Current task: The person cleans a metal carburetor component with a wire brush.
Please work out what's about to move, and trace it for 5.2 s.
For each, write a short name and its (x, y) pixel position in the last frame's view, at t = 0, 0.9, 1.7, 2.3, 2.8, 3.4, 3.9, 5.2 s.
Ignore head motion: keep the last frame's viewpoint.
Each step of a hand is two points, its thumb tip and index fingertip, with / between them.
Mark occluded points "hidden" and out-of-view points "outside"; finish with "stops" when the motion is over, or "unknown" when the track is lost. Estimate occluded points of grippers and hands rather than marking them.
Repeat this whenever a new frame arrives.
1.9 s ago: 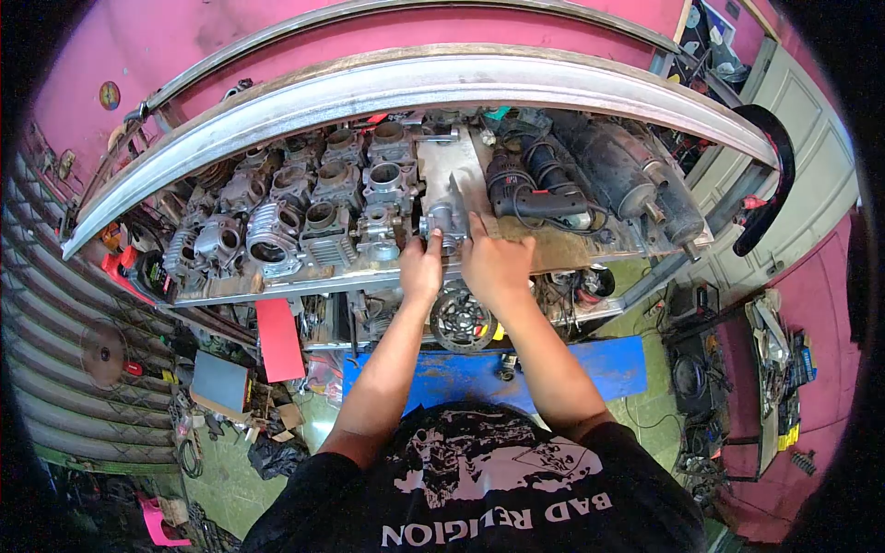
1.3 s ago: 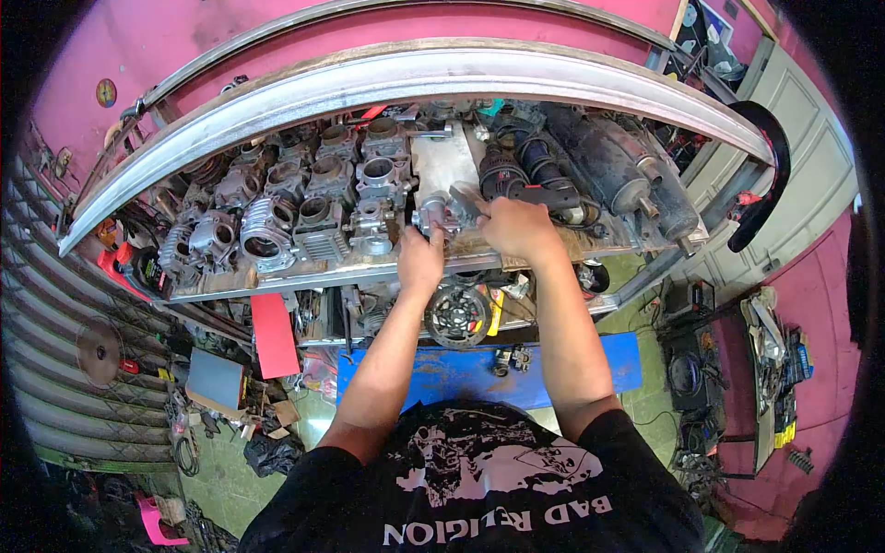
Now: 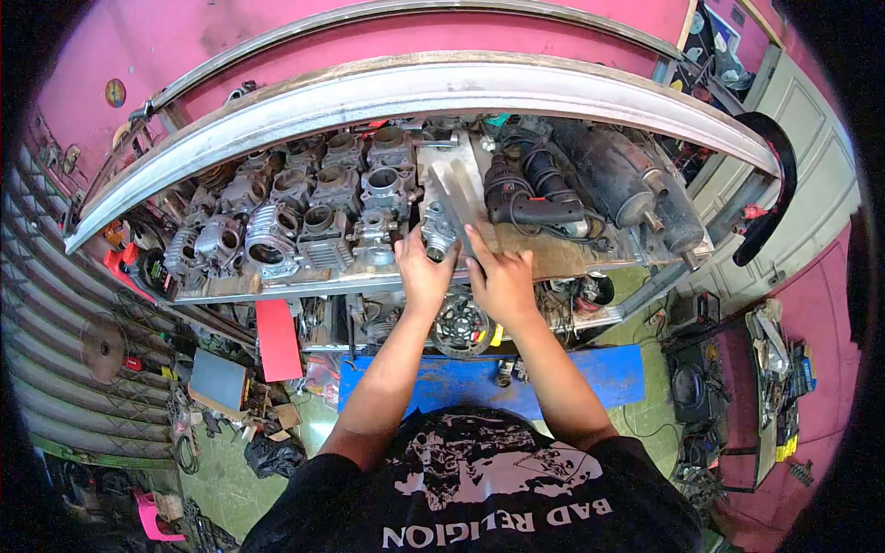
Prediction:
wire brush: (451, 207) (449, 215) (496, 224) (494, 249) (484, 258) (506, 268) (498, 277) (490, 241)
silver carburetor body: (437, 232) (442, 245) (467, 248) (466, 255) (461, 257) (462, 266) (441, 281) (414, 266)
left hand: (454, 248)/(426, 222) (455, 257)/(437, 232) (470, 270)/(468, 239) (484, 273)/(446, 238) (476, 275)/(447, 241) (475, 285)/(450, 247) (433, 283)/(440, 268) (395, 270)/(416, 269)
right hand: (472, 266)/(471, 229) (467, 270)/(466, 230) (501, 274)/(513, 241) (507, 303)/(506, 265) (496, 321)/(498, 285) (535, 327)/(537, 292) (533, 337)/(527, 302) (514, 265)/(516, 234)

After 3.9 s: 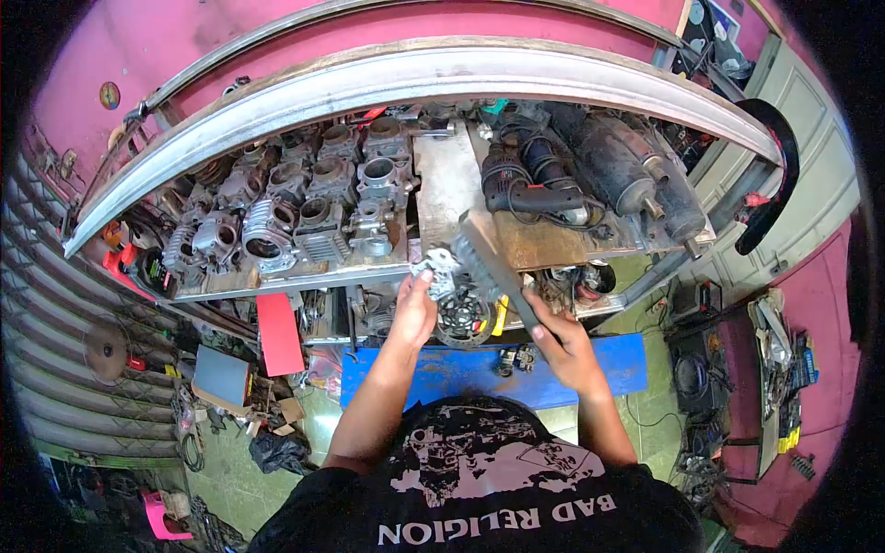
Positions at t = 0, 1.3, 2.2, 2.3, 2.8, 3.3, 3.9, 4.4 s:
wire brush: (495, 265) (490, 229) (479, 227) stops
silver carburetor body: (438, 271) (410, 256) (443, 181) (445, 183) (440, 179) (450, 182) (447, 175) (442, 176)
left hand: (431, 273)/(438, 258) (391, 261)/(413, 259) (454, 196)/(417, 184) (457, 198)/(421, 188) (435, 201)/(425, 181) (440, 207)/(426, 183) (458, 200)/(437, 181) (448, 190)/(437, 186)
right hand: (532, 327)/(526, 291) (512, 253)/(514, 222) (449, 196)/(448, 180) (457, 195)/(452, 175) (452, 191)/(454, 178) (460, 184)/(463, 174) (455, 164)/(460, 173) (449, 173)/(453, 182)

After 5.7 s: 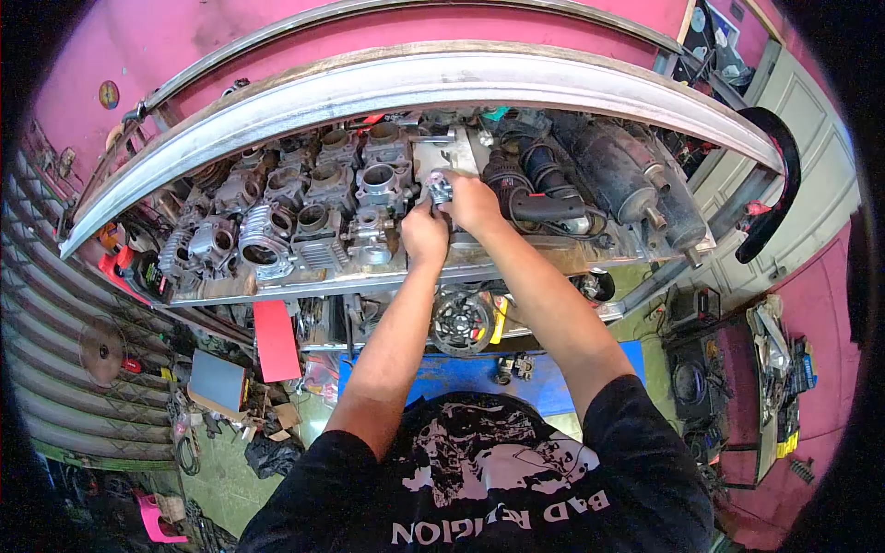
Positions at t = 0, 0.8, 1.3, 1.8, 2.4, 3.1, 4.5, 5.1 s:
silver carburetor body: (440, 189) (425, 151) (422, 147) (414, 151) (420, 148) (430, 147) stops
carburetor body with black fitting: (521, 366) (521, 366) (521, 366) (521, 366) (521, 366) (521, 366) (533, 378) (491, 394)
left hand: (439, 208)/(433, 197) (420, 164)/(434, 168) (421, 158)/(441, 159) (412, 160)/(431, 148) (418, 154)/(438, 149) (469, 299)/(470, 278) (533, 383)/(523, 382) (487, 392)/(476, 400)
right hand: (446, 210)/(448, 175) (432, 164)/(434, 144) (433, 149)/(432, 140) (420, 157)/(420, 149) (433, 149)/(435, 146) (509, 255)/(510, 248) (531, 394)/(536, 383) (496, 418)/(498, 410)

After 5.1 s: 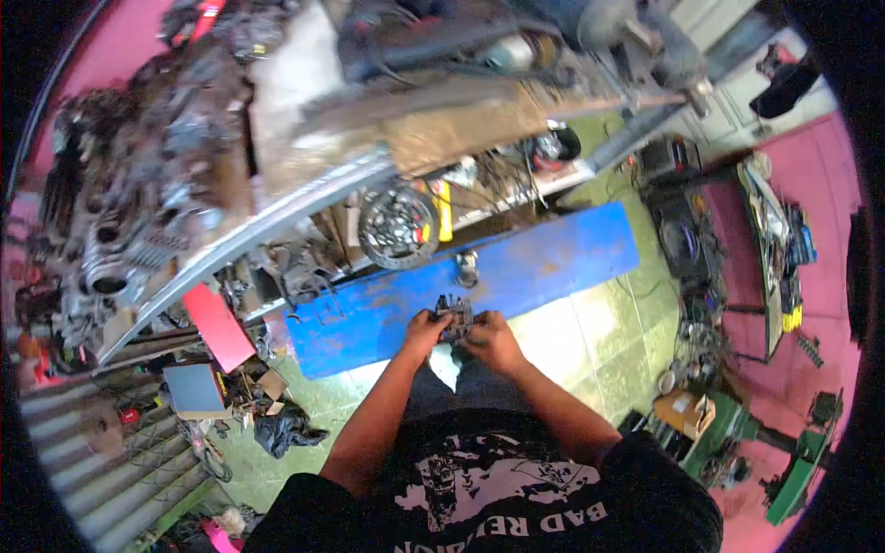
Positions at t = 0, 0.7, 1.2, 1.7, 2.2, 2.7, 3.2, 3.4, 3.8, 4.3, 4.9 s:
wire brush: (401, 100) (401, 100) (386, 111) (441, 170) (269, 129) (269, 119) (268, 149) (262, 153) (299, 113) (293, 82) (291, 114)
carburetor body with black fitting: (454, 318) (260, 178) (255, 164) (259, 158) (249, 173) (248, 170) (257, 173) (254, 175) (256, 157) stops
left hand: (449, 313)/(439, 324) (265, 212)/(254, 184) (258, 187)/(262, 176) (280, 188)/(256, 182) (270, 181)/(242, 164) (268, 183)/(254, 174) (278, 180)/(250, 165) (278, 182)/(253, 166) (278, 181)/(259, 166) (272, 176)/(250, 157) (268, 170)/(242, 153)
right hand: (468, 347)/(468, 338) (282, 234)/(283, 216) (443, 121)/(437, 76) (503, 232)/(514, 166) (307, 190)/(264, 151) (291, 188)/(264, 139) (296, 219)/(258, 168) (300, 216)/(265, 167) (339, 188)/(307, 141) (324, 163)/(293, 110) (328, 197)/(293, 146)

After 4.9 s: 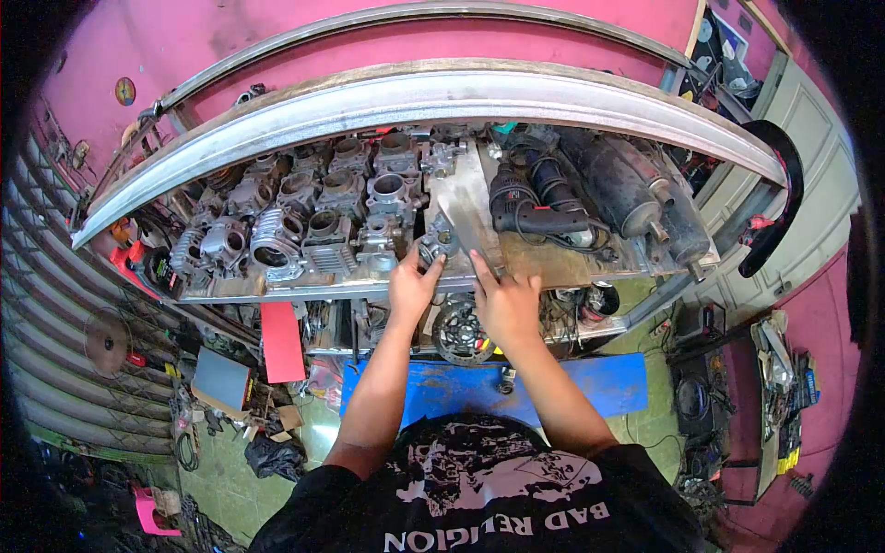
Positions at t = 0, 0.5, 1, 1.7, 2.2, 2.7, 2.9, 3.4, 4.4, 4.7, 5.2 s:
wire brush: (463, 232) (483, 256) (482, 228) (459, 234) (500, 227) (493, 238) (484, 230) (476, 246) (479, 295) (504, 285) (491, 246)
carburetor body with black fitting: (434, 243) (456, 260) (456, 239) (437, 238) (455, 237) (458, 246) (456, 251) (442, 254) (447, 262) (444, 270) (439, 265)
left hand: (442, 257)/(427, 239) (445, 248)/(447, 270) (455, 252)/(439, 254) (439, 244)/(436, 254) (440, 244)/(443, 258) (452, 257)/(450, 271) (452, 264)/(451, 280) (445, 270)/(449, 284) (449, 275)/(442, 293) (444, 285)/(446, 291) (432, 277)/(431, 289)
right hand: (478, 285)/(475, 255) (505, 313)/(507, 280) (493, 285)/(498, 250) (469, 289)/(475, 253) (501, 286)/(508, 251) (496, 283)/(508, 248) (493, 278)/(501, 241) (469, 303)/(487, 265) (466, 350)/(487, 316) (508, 343)/(520, 306) (520, 275)/(507, 243)

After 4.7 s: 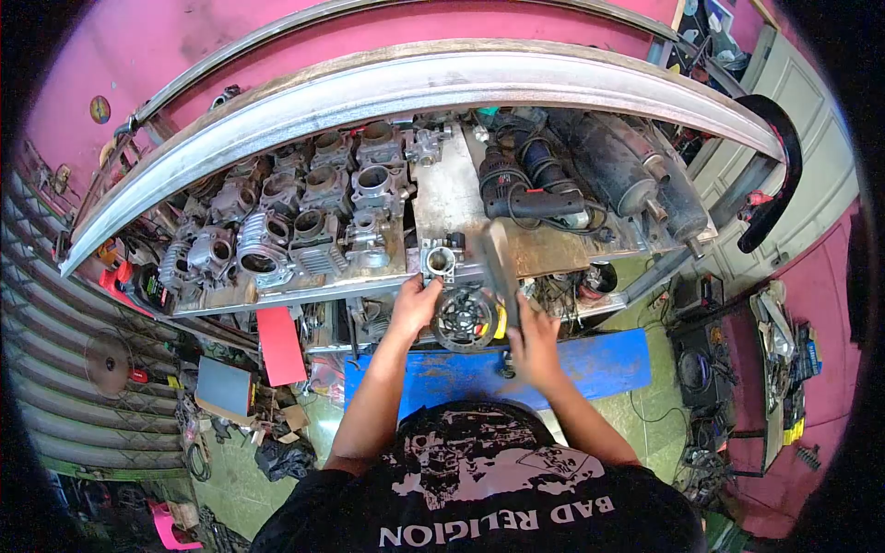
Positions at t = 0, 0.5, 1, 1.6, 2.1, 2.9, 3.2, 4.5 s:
wire brush: (501, 274) (484, 236) (489, 249) (443, 244) (482, 265) (579, 169) (559, 159) (565, 170)
carburetor body with black fitting: (437, 261) (432, 257) (430, 256) (425, 259) (429, 248) (446, 242) (448, 238) (447, 217)
left hand: (438, 277)/(441, 283) (426, 270)/(426, 283) (424, 269)/(428, 282) (443, 269)/(440, 272) (427, 260)/(431, 270) (439, 265)/(443, 273) (442, 257)/(446, 268) (439, 254)/(445, 237)
right hand: (508, 333)/(519, 295) (517, 263)/(501, 231) (522, 275)/(507, 243) (474, 297)/(474, 262) (518, 314)/(516, 281) (596, 206)/(594, 178) (573, 193)/(569, 171) (457, 248)/(460, 230)

